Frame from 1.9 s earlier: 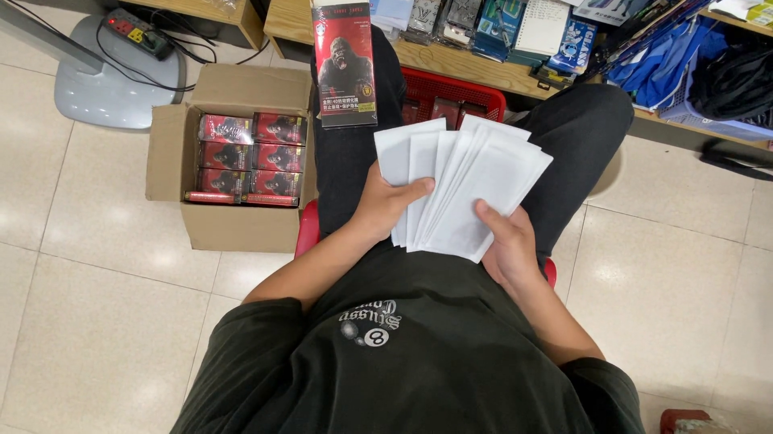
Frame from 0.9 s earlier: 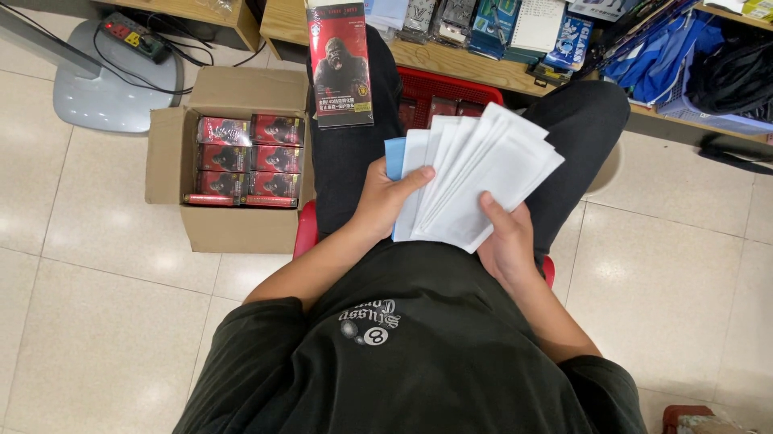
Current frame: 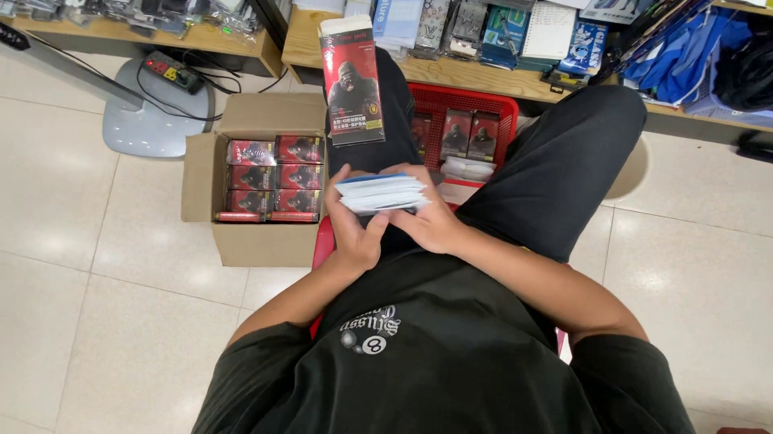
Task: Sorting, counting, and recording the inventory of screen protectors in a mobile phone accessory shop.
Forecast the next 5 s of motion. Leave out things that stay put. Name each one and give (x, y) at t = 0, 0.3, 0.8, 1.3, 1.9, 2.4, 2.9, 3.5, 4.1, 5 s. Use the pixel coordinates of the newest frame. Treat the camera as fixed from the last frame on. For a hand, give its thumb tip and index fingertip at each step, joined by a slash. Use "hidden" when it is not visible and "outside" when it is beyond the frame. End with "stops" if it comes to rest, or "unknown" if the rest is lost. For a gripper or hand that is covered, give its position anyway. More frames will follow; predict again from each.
stack of white-sleeved screen protectors: (382, 193) (364, 190) (382, 192) (385, 185) (503, 162) (494, 132) (518, 143) (496, 171) (478, 160) (451, 197)
red gorilla-print screen protector box: (351, 84) (351, 84) (351, 84) (351, 84) (365, 94) (420, 215) (429, 220) (432, 228) stops
left hand: (390, 212)/(343, 166) (374, 205)/(333, 165) (394, 199)/(368, 175) (373, 211)/(364, 163) (380, 103)/(359, 43) (397, 190)/(391, 183) (417, 207)/(414, 184) (434, 229)/(431, 195) (430, 221)/(423, 194) (426, 221)/(418, 193)
right hand: (388, 209)/(395, 179) (368, 208)/(370, 176) (370, 210)/(374, 174) (376, 200)/(380, 178) (503, 172)/(520, 133) (497, 148)/(500, 106) (513, 161)/(530, 111) (478, 202)/(490, 164) (463, 184)/(476, 134) (451, 207)/(455, 174)

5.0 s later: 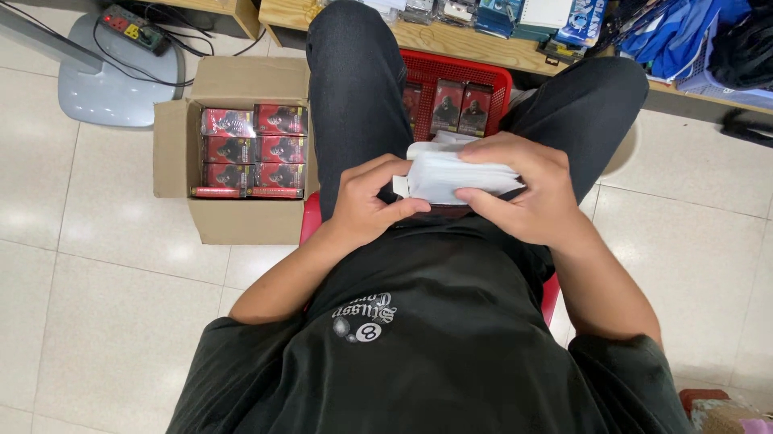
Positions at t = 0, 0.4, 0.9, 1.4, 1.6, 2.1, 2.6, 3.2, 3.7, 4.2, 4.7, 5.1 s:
stack of white-sleeved screen protectors: (459, 177) (437, 192) (430, 202) (426, 190) (423, 185) (434, 167) hidden hidden hidden hidden hidden hidden
red gorilla-print screen protector box: (440, 207) (437, 208) (441, 205) (442, 201) (438, 197) (428, 187) (428, 188) (428, 174) (374, 115) (341, 87) stops
clear and black ballpoint pen: hidden hidden hidden hidden hidden hidden hidden hidden hidden (503, 9) (503, 25) (551, 50)
left hand: (429, 202)/(421, 172) (431, 210)/(429, 166) (439, 219)/(437, 175) (440, 210)/(433, 164) (430, 202)/(404, 155) (420, 171)/(408, 156) (423, 165)/(421, 160) (423, 146)/(425, 137) (369, 78)/(360, 56) (337, 36)/(326, 13) (342, 27)/(329, 1) (333, 35)/(312, 9)
right hand: (458, 187)/(464, 152) (449, 193)/(443, 191) (451, 207)/(451, 215) (445, 200)/(436, 204) (448, 198)/(437, 202) (466, 175)/(459, 156) (456, 174)/(459, 161) (454, 148)/(456, 142) (471, 91)/(472, 77) (497, 35)/(510, 27) (506, 56)/(506, 46) (553, 34)/(544, 40)

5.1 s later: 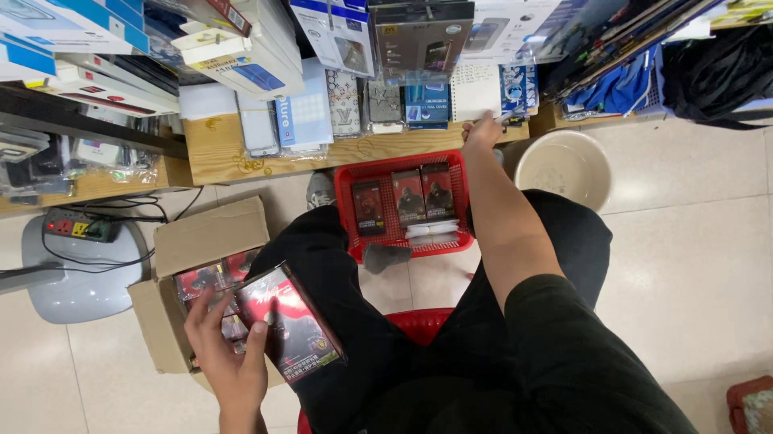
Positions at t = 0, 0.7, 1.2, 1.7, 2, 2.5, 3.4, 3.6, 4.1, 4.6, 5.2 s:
red gorilla-print screen protector box: (290, 323) (284, 332) (270, 353) stops
small white spiral notebook: (476, 92) (451, 170) (373, 369) (391, 395) (401, 417) outside outside outside outside outside outside
clear and black ballpoint pen: (493, 128) (501, 203) (515, 333) (560, 343) outside outside outside outside outside outside outside
left hand: (258, 321)/(229, 296) (316, 349)/(280, 329) (384, 357)/(376, 315) (368, 341)/(415, 310) (377, 390)/(434, 324) (358, 391)/(412, 349) (365, 412)/(424, 408) (368, 430)/(424, 427) outside outside outside
right hand: (489, 114)/(483, 117) (471, 194)/(472, 198) (483, 328)/(471, 309) (549, 349)/(546, 315) outside outside outside outside outside outside outside

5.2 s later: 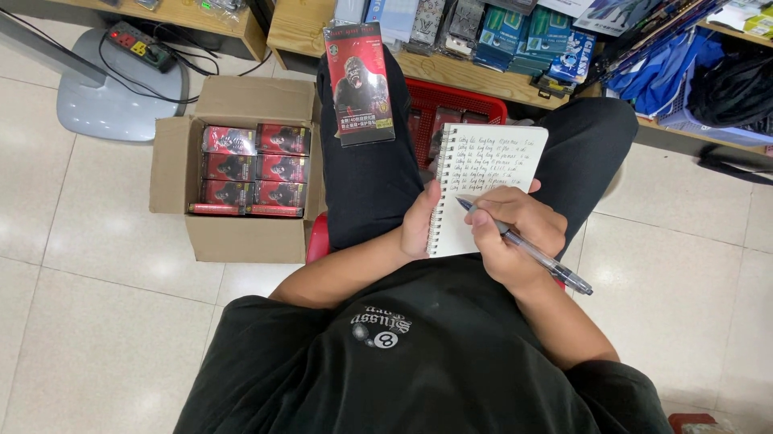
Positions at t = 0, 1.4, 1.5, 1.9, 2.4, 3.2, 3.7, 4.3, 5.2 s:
clear and black ballpoint pen: (524, 245) (517, 249) (516, 250) (523, 256) (530, 261) (530, 257) (528, 258) (523, 259) (530, 255)
left hand: (433, 170)/(474, 198) (432, 171)/(488, 201) (433, 167)/(488, 199) (431, 179)/(487, 203) (431, 182)/(491, 202) (428, 183)/(489, 197) (431, 180)/(491, 194) (432, 183)/(492, 190) (430, 185)/(488, 182)
right hand: (474, 203)/(476, 213) (473, 203)/(470, 217) (473, 204)/(472, 218) (480, 211)/(478, 225) (487, 210)/(486, 233) (487, 210)/(485, 227) (483, 213)/(481, 230) (477, 214)/(477, 226) (483, 212)/(481, 223)

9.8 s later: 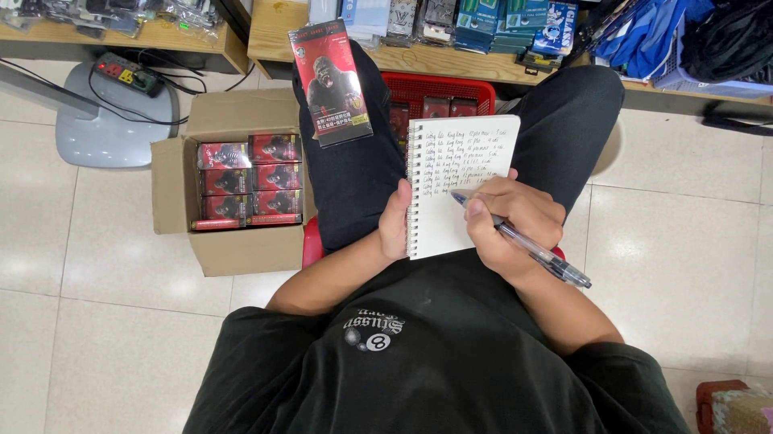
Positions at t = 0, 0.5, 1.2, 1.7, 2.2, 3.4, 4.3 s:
clear and black ballpoint pen: (521, 239) (520, 239) (519, 237) (520, 237) (524, 238) (533, 225) (569, 209)
left hand: (404, 177)/(466, 166) (403, 170)/(469, 159) (405, 171)/(470, 162) (403, 167)/(470, 161) (404, 171)/(469, 160) (405, 173)/(466, 158) (428, 167)/(471, 168)
right hand: (470, 192)/(473, 213) (469, 196)/(471, 213) (468, 193)/(470, 211) (469, 190)/(471, 212) (471, 189)/(477, 214) (478, 185)/(481, 208) (526, 182)/(518, 186)

